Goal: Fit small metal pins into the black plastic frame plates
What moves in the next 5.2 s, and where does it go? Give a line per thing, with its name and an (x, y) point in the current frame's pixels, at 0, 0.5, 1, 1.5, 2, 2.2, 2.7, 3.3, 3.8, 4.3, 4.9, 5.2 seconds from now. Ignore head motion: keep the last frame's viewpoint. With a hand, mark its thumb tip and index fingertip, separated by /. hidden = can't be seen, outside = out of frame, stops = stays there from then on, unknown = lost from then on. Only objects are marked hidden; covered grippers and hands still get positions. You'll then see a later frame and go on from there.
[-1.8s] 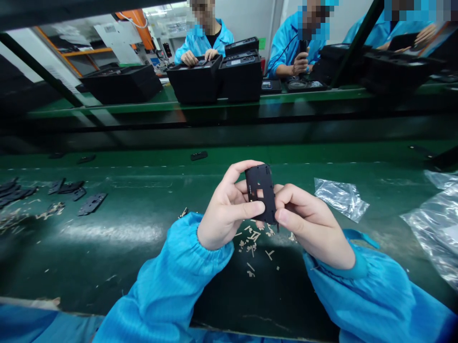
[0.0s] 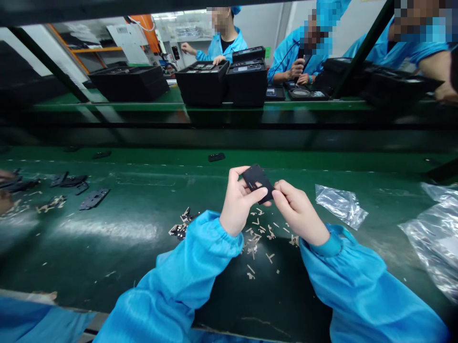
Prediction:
black plastic frame plate: (258, 184) (291, 168) (290, 158) (338, 157) stops
small gold and black metal pin: hidden hidden hidden hidden (253, 192) (257, 193) (267, 185) (266, 191) (267, 190) (263, 191) (265, 190) (268, 197)
left hand: (270, 190)/(253, 172) (236, 196)/(237, 192) (239, 201)/(238, 200) (242, 192)/(241, 194) (254, 193)/(252, 193) (259, 194)/(256, 189) (263, 190)/(263, 192) (261, 195)/(262, 197) (260, 192)/(262, 196) (262, 195)/(260, 198) (261, 192)/(257, 196) (268, 197)/(263, 199)
right hand: (272, 192)/(280, 204) (293, 170)/(295, 169) (286, 164)/(289, 162) (256, 207)/(254, 208) (255, 195)/(255, 195) (257, 194)/(262, 196) (268, 186)/(270, 192) (271, 193)/(266, 196) (274, 191)/(272, 195) (269, 194)/(265, 198) (279, 195)/(279, 207) (282, 200)/(272, 201)

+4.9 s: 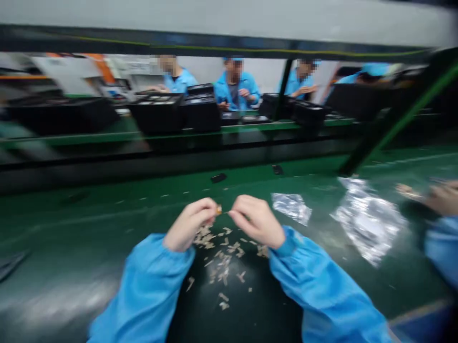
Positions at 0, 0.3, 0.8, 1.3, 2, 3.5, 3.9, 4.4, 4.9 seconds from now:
black plastic frame plate: (218, 177) (218, 177) (218, 177) (227, 176) (224, 183) (218, 204) stops
small gold and black metal pin: (220, 210) (221, 216) (223, 217) (246, 193) (241, 194) (235, 210) stops
left hand: (216, 213)/(213, 217) (221, 216)/(218, 219) (223, 218)/(220, 222) (230, 178)/(227, 175) (225, 188)/(223, 184) (219, 215)/(214, 222) (220, 215)/(214, 222) (219, 215)/(214, 221) (219, 215)/(215, 218)
right hand: (229, 213)/(232, 223) (234, 216)/(225, 220) (232, 215)/(225, 219) (251, 192)/(251, 196) (246, 194)/(247, 199) (237, 208)/(240, 214) (238, 209)/(241, 215) stops

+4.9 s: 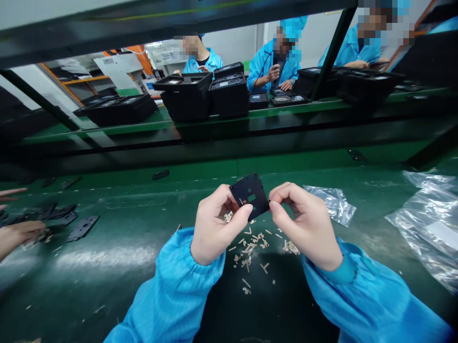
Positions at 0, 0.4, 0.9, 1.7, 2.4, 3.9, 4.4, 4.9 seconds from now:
black plastic frame plate: (250, 196) (247, 198) (245, 202) (257, 204) (258, 201) hidden hidden (260, 176)
black plastic frame plate: (84, 227) (84, 227) (84, 227) (84, 227) (84, 227) (84, 227) (84, 227) (134, 208)
small gold and black metal pin: (268, 202) (268, 211) (261, 222) (270, 235) hidden hidden hidden hidden
left hand: (249, 206)/(245, 208) (243, 202)/(243, 196) (242, 202)/(243, 198) (259, 205)/(256, 203) (265, 205)/(260, 204) (245, 179)/(233, 167) (145, 191)/(138, 186) (139, 210)/(134, 205)
right hand: (274, 203)/(277, 212) (273, 210)/(278, 220) (266, 218)/(269, 224) (270, 221)/(278, 233) (275, 208)/(274, 219) unknown

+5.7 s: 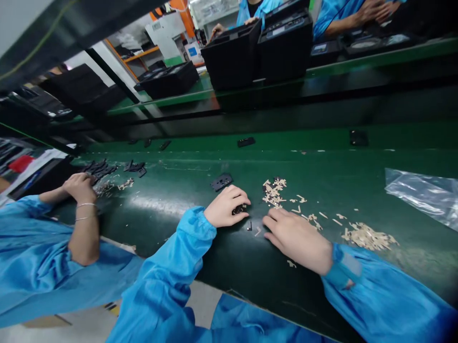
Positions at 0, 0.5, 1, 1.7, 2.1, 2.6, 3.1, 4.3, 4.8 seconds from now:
small gold and black metal pin: hidden hidden (275, 209) (272, 210) (278, 216) (278, 216) (279, 219) stops
left hand: (250, 215)/(250, 205) (254, 209)/(256, 213) (274, 218)/(274, 220) (270, 213)/(269, 217) (274, 218)/(278, 227) (273, 216)/(275, 224) (277, 220)/(279, 227) (275, 219)/(278, 224) (270, 219)/(276, 222)
right hand: (268, 232)/(267, 230) (266, 223)/(263, 225) (281, 219)/(272, 208) (277, 212)/(273, 214) (284, 218)/(279, 222) (286, 220)/(281, 222) (286, 220)/(282, 226) (284, 217)/(278, 220) (287, 216)/(290, 228)

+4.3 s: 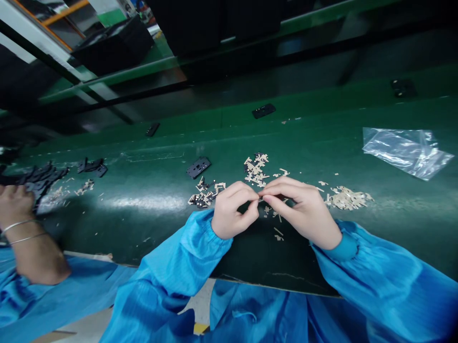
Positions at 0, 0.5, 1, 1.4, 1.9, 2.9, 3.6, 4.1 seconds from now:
black plastic frame plate: (200, 167) (200, 167) (200, 167) (200, 166) (218, 164) (273, 199) stops
small gold and black metal pin: (260, 197) (262, 200) (265, 199) (267, 192) (266, 194) (287, 185) (284, 187) (283, 188)
left hand: (256, 198)/(260, 204) (252, 199)/(258, 202) (258, 202)/(264, 206) (204, 172)/(197, 162) (219, 170)/(221, 154) (272, 201)/(269, 210) stops
right hand: (266, 195)/(259, 199) (269, 194)/(273, 205) (266, 197)/(272, 204) (269, 192)/(274, 198) (269, 191)/(272, 200) (290, 188)/(293, 198) (288, 190)/(291, 201) (288, 191)/(289, 200)

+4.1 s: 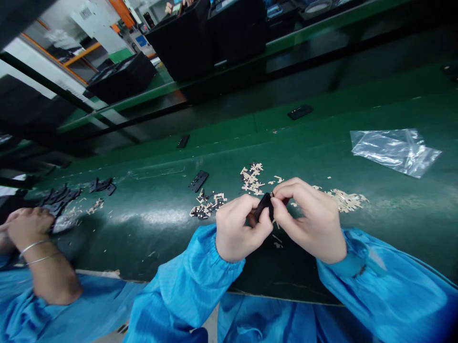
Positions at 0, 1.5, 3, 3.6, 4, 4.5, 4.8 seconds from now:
black plastic frame plate: (263, 208) (263, 216) (269, 214) (261, 217) (261, 220) (265, 218) (267, 217)
small gold and black metal pin: (272, 195) (275, 202) (270, 212) hidden hidden hidden hidden
left hand: (264, 208)/(261, 218) (261, 210)/(256, 216) (259, 219)/(264, 221) (261, 223)/(265, 225) (259, 222)/(265, 228) (257, 221)/(264, 226) (255, 219)/(264, 225)
right hand: (277, 198)/(278, 207) (281, 203)/(280, 203) (279, 214)/(284, 219) (272, 221)/(278, 228) (270, 228)/(278, 231) (273, 225)/(279, 228) (275, 225)/(283, 226)

